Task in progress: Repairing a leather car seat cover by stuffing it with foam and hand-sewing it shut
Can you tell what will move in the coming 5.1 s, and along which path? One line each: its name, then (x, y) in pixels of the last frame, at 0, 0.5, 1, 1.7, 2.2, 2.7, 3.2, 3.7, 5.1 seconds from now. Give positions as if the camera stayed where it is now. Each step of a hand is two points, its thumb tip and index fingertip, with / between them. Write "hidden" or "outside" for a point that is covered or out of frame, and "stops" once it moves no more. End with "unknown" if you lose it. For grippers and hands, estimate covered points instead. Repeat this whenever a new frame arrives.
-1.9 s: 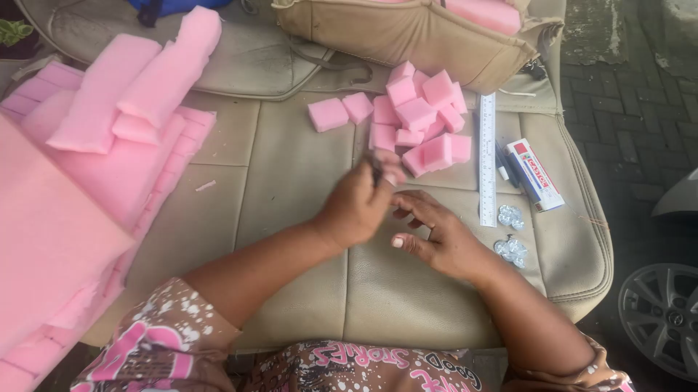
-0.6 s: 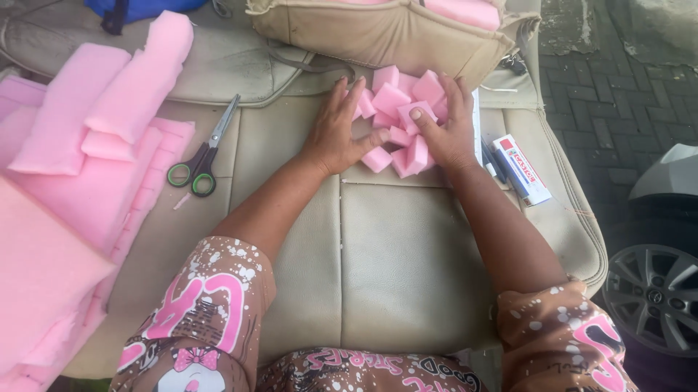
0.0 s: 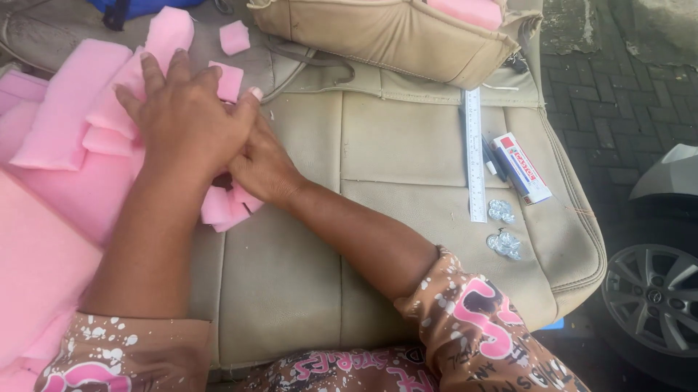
beige leather seat cover: (393, 35) (388, 26) (420, 16) (371, 66) (387, 108) (387, 109) (391, 108) (380, 102) (386, 123)
pile of pink foam cubes: (224, 158) (166, 191) stops
steel ruler: (476, 155) (471, 154) (483, 150) (493, 225) (508, 243) stops
sewing needle with orange thread: (579, 207) (579, 207) (579, 207) (579, 207) (580, 180) (570, 195) (596, 205) (425, 171) (464, 155)
left hand: (256, 97)/(218, 69) (302, 18)/outside (305, 11)/(284, 14) (359, 158)/(360, 125) (357, 215)/(361, 204) (359, 210)/(364, 201) (359, 215)/(356, 198) (379, 215)/(370, 189) (410, 160)/(424, 179)
right hand: (225, 141)/(222, 104) (469, 47)/(495, 43) (543, 33)/outside (477, 188)/(483, 174) (583, 178)/(566, 175) (574, 199)/(575, 204) (603, 205)/(600, 202) (426, 182)/(426, 170) (468, 161)/(458, 158)

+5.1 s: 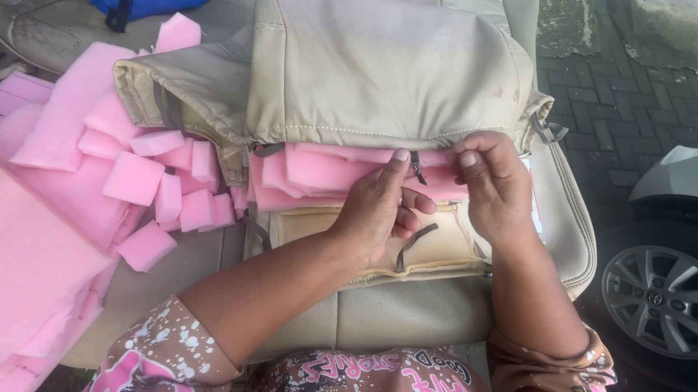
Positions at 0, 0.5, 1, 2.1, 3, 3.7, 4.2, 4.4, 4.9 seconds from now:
sewing needle with orange thread: (456, 150) (439, 176) (457, 183) (436, 178) (436, 166) (545, 155) (463, 187) (458, 191) (458, 185)
left hand: (404, 155)/(418, 175) (409, 179)/(408, 186) (417, 198)/(408, 200) (419, 152)/(420, 148) (423, 151)/(418, 152) (419, 141)/(416, 161) (437, 157)/(446, 146) (444, 156)/(444, 153) (440, 148)/(436, 154)
right hand: (461, 156)/(451, 154) (448, 174)/(443, 170) (468, 192)/(463, 184) (443, 191)/(447, 187) (445, 168)/(450, 167) (536, 167)/(532, 167) (470, 190)/(469, 188) (470, 188)/(468, 187) (468, 186)/(474, 186)

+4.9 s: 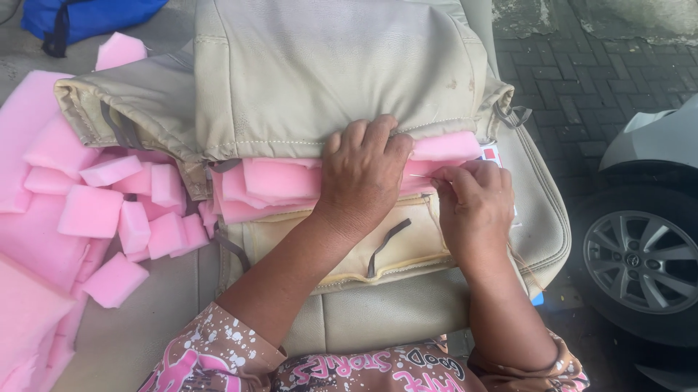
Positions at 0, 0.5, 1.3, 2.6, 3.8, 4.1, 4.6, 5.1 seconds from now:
sewing needle with orange thread: (428, 176) (424, 170) (416, 160) (458, 147) (398, 255) (417, 307) (421, 215) (415, 277)
left hand: (403, 143)/(400, 150) (403, 147)/(402, 150) (411, 153)/(397, 164) (390, 152)/(394, 167) (384, 202)/(428, 196) (390, 204)/(392, 214) (407, 234)/(418, 250) (406, 202)/(394, 216)
right hand: (438, 176)/(443, 176) (427, 170)/(431, 173) (429, 160)/(433, 155) (454, 165)/(453, 169) (396, 262)/(392, 260) (414, 300)/(401, 293) (416, 217)/(410, 220) (409, 275)/(402, 257)

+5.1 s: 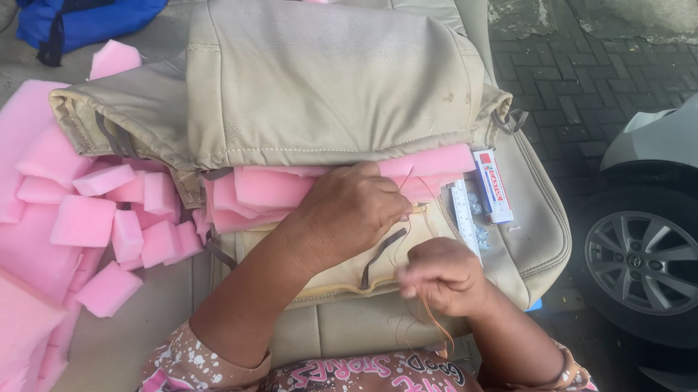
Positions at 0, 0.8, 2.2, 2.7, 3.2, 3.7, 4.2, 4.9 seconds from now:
sewing needle with orange thread: (410, 283) (387, 336) (450, 185) (443, 199) (445, 177) (434, 178) (425, 176) (396, 192)
left hand: (400, 208)/(388, 221) (365, 221)/(386, 220) (393, 226)/(445, 173) (423, 225)/(444, 195) (400, 183)/(384, 183) (410, 245)/(394, 226) (394, 187)/(386, 191) (361, 152)/(366, 165)
right hand: (404, 281)/(396, 263) (386, 334)/(379, 339) (461, 204)/(461, 178) (456, 201)/(445, 190) (461, 176)/(453, 165) (445, 175)/(442, 171) (440, 179)/(435, 176) (409, 216)/(408, 207)

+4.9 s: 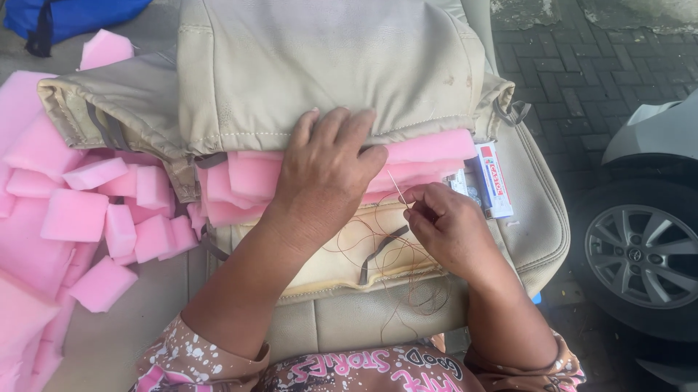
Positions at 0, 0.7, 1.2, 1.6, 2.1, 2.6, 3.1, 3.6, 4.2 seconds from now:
sewing needle with orange thread: (397, 188) (402, 180) (403, 179) (402, 172) (394, 147) (410, 125) (478, 167) (501, 235) (428, 304)
left hand: (362, 147)/(367, 160) (382, 149)/(382, 155) (379, 150)/(377, 156) (382, 153)/(381, 160) (379, 155)/(375, 162) (379, 157)/(378, 165) (392, 207)/(415, 184) (388, 213)/(391, 210) (377, 200)/(418, 197)
right hand: (410, 213)/(410, 204) (408, 187)/(406, 181) (408, 190)/(413, 186) (412, 168)/(421, 157) (397, 151)/(404, 154) (414, 123)/(417, 130) (468, 172)/(472, 172) (525, 224)/(494, 240) (423, 306)/(442, 295)

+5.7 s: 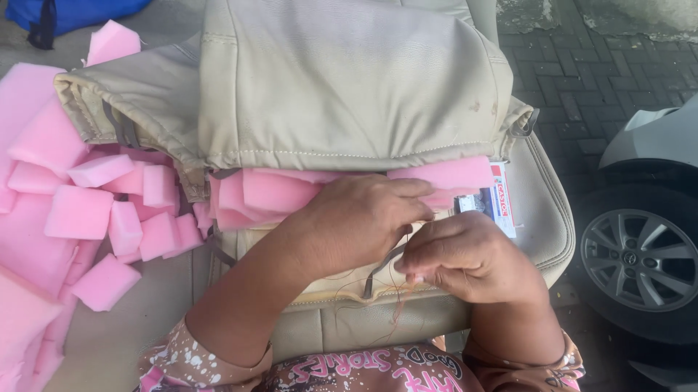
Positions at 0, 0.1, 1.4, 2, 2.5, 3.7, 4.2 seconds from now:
beige leather seat cover: (349, 125) (349, 125) (349, 125) (352, 119) (352, 125) (367, 128) (362, 127)
sewing needle with orange thread: (406, 272) (415, 258) (486, 184) (416, 188) (409, 151) (403, 132) (410, 127)
left hand: (406, 213)/(431, 215) (420, 206)/(428, 213) (380, 245)/(417, 208) (383, 138)/(375, 134) (389, 136)/(378, 128) (398, 175)/(396, 171) (401, 176)/(384, 183)
right hand: (414, 270)/(399, 266) (417, 261)/(406, 242) (503, 208)/(479, 188) (426, 185)/(422, 186) (424, 167)/(421, 160) (435, 145)/(439, 135) (410, 124)/(411, 131)

